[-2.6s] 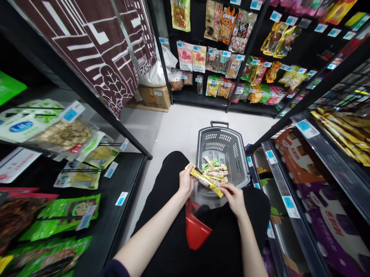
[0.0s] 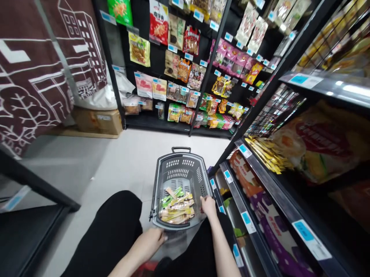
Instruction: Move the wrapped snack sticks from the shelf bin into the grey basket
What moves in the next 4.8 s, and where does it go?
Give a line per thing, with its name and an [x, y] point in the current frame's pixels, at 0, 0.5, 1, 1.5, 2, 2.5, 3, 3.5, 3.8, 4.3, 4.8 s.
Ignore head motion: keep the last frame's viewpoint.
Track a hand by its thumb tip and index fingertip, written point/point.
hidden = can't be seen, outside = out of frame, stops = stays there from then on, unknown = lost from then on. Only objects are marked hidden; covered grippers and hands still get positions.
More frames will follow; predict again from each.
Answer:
yellow wrapped snack stick: hidden hidden [262, 143] [177, 238] [180, 228] [181, 228] [179, 229] [180, 234] [179, 244] [186, 247] [180, 249]
left hand: [166, 235]/[163, 241] [160, 246]/[162, 242] [168, 230]/[171, 221] [170, 226]/[171, 209] [176, 242]/[182, 217] [176, 236]/[176, 236] [176, 234]/[172, 237] [178, 236]/[175, 236] [175, 253]/[180, 248] outside/[190, 246] [185, 250]/[184, 256]
right hand: [202, 190]/[203, 192] [252, 146]/[254, 146] [264, 147]/[261, 143] [177, 230]/[179, 224] [191, 220]/[196, 209] [195, 222]/[197, 218] [191, 226]/[193, 222] [191, 225]/[197, 217] [197, 220]/[201, 216] [204, 218]/[207, 215] [200, 218]/[198, 214]

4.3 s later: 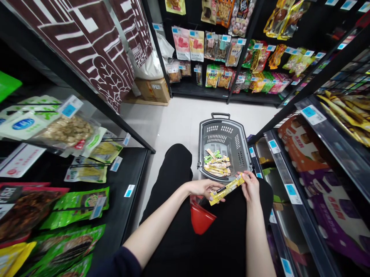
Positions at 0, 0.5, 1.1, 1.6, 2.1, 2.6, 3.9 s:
yellow wrapped snack stick: [227, 190] [221, 189] [224, 183] [225, 175] [226, 170] hidden hidden
left hand: [215, 206]/[230, 190] [226, 192]/[224, 195] [218, 192]/[218, 189] [214, 177]/[211, 180] [211, 165]/[211, 166] [205, 188]/[207, 185] [212, 170]/[210, 157]
right hand: [242, 174]/[245, 173] [239, 173]/[237, 170] [239, 173]/[240, 174] [241, 174]/[243, 174] [243, 172]/[244, 173] [273, 152]/[271, 149] [237, 172]/[237, 168]

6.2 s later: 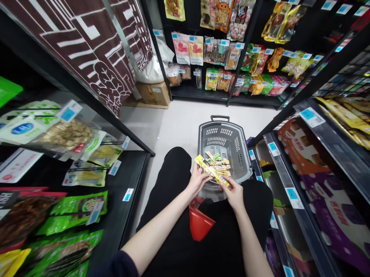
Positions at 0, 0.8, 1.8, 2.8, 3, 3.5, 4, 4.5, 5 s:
yellow wrapped snack stick: [213, 172] [218, 183] [216, 188] [227, 197] [223, 196] [224, 188] [222, 180] [224, 179] [226, 175]
left hand: [210, 172]/[202, 158] [213, 184]/[214, 182] [221, 188]/[216, 190] [214, 213]/[228, 201] [220, 203]/[226, 209] [217, 196]/[215, 193] [213, 179]/[210, 182] [214, 179]/[212, 181] [210, 172]/[205, 182]
right hand: [222, 183]/[221, 176] [230, 185]/[225, 185] [225, 185]/[221, 186] [244, 178]/[242, 178] [243, 181]/[241, 180] [233, 183]/[233, 177] [242, 179]/[242, 178] [240, 180]/[240, 178] [244, 176]/[244, 176]

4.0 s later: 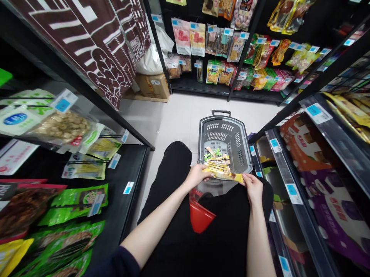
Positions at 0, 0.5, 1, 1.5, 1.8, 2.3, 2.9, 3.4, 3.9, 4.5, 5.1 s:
yellow wrapped snack stick: hidden hidden hidden hidden hidden [348, 100] [216, 169] [217, 171] [218, 173] [216, 177] [215, 173]
left hand: [215, 174]/[211, 177] [216, 174]/[213, 176] [212, 167]/[207, 177] [209, 176]/[208, 179] [210, 179]/[209, 181] [211, 164]/[211, 163] [208, 168]/[208, 160] [209, 168]/[209, 166] [211, 167]/[209, 166] [210, 170]/[208, 170] [209, 167]/[206, 169]
right hand: [243, 175]/[243, 174] [241, 175]/[242, 174] [246, 172]/[246, 172] [279, 159]/[272, 158] [356, 115]/[360, 115] outside [235, 169]/[232, 167] [234, 175]/[235, 171] [230, 177]/[229, 175] [228, 176]/[225, 180] [230, 178]/[227, 174]

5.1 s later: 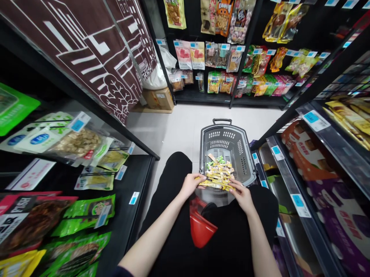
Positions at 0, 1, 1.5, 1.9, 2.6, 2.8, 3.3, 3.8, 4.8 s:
yellow wrapped snack stick: [215, 184] [221, 184] [222, 182] [216, 204] [221, 203] [225, 199] [229, 186] [225, 184] hidden
left hand: [208, 178]/[206, 179] [210, 179]/[209, 177] [212, 180]/[211, 177] [225, 202]/[225, 202] [216, 215]/[230, 202] [216, 215]/[228, 206] [224, 193]/[221, 194] [219, 191]/[216, 190] unknown
right hand: [230, 189]/[227, 184] [237, 183]/[234, 182] [237, 180]/[236, 179] [224, 186]/[224, 182] [234, 176]/[230, 177] [239, 175]/[235, 176] [245, 175]/[238, 177] [237, 178]/[238, 174] [298, 158]/[289, 155]

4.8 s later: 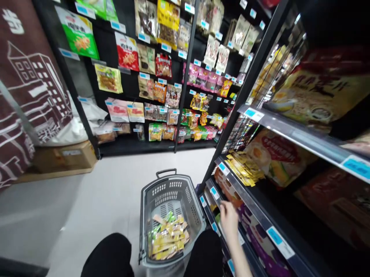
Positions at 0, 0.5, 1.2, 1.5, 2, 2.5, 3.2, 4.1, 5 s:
yellow wrapped snack stick: hidden hidden [215, 221] [220, 245] [221, 248] [224, 233] [224, 234] [229, 256] [216, 226]
right hand: [222, 206]/[219, 203] [243, 161]/[241, 162] [239, 192]/[233, 196] [240, 234]/[233, 231] [238, 239]/[237, 244] [236, 229]/[240, 229] [234, 232]/[238, 237] [241, 239]/[235, 247] [238, 209]/[231, 216]

